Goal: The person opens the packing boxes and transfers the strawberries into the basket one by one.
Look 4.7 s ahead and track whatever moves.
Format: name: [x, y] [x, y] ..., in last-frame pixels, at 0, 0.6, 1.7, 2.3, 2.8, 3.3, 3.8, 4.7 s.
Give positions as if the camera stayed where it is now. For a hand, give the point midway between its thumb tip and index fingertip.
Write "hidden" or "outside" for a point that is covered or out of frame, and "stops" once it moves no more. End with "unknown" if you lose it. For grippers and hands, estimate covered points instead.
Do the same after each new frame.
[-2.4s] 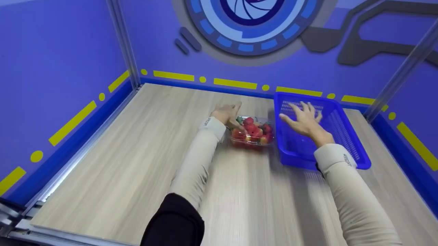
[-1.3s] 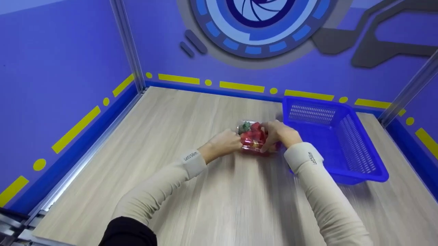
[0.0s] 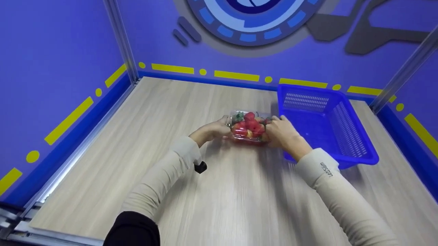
left hand: [232, 129] [236, 135] [235, 132] [232, 133] [233, 130] [237, 115] [240, 119] [240, 120]
right hand: [271, 139] [272, 138] [271, 133] [273, 124] [280, 101] [274, 95] [280, 83] [261, 134]

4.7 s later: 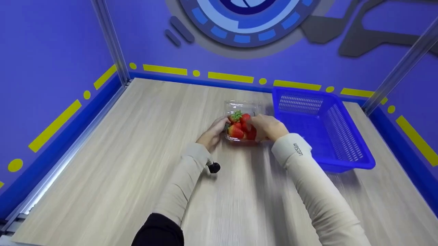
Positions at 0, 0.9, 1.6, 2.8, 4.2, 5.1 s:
red strawberry: hidden [293, 118] [289, 135] [285, 152] stops
right hand: [256, 138] [298, 125] [290, 137] [267, 109] [255, 134] [291, 131]

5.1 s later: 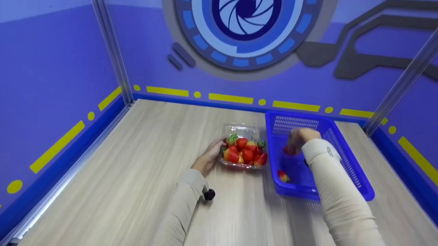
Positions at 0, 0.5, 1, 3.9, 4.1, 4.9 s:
red strawberry: [289, 150] [281, 159] [279, 153] stops
red strawberry: [231, 156] [231, 156] [231, 156] [231, 156] [232, 156] [289, 124]
right hand: [291, 153] [282, 157] unknown

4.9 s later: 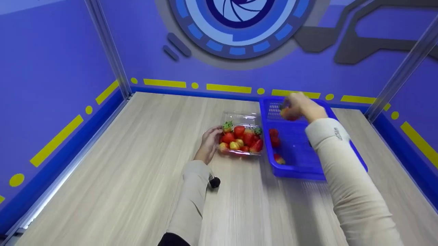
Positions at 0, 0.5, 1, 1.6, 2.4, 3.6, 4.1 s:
red strawberry: [285, 112] [290, 144] [289, 158] stops
red strawberry: [240, 131] [240, 131] [240, 131] [246, 122] [257, 109] [281, 147] [281, 147]
right hand: [283, 117] [286, 144] [267, 123] [242, 139] [260, 114] [262, 118] [253, 142]

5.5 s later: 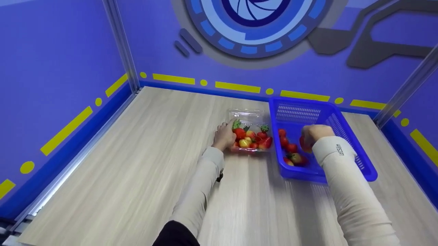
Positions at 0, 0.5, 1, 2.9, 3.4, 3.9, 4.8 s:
right hand: [310, 150] [281, 118] [245, 140] [298, 132] [248, 144] [246, 150] [304, 131]

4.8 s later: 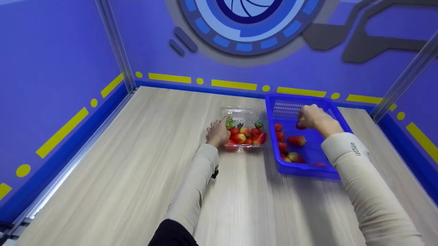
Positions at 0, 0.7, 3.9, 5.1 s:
red strawberry: [301, 125] [294, 144] stops
right hand: [300, 127] [295, 125] [254, 138] [289, 119]

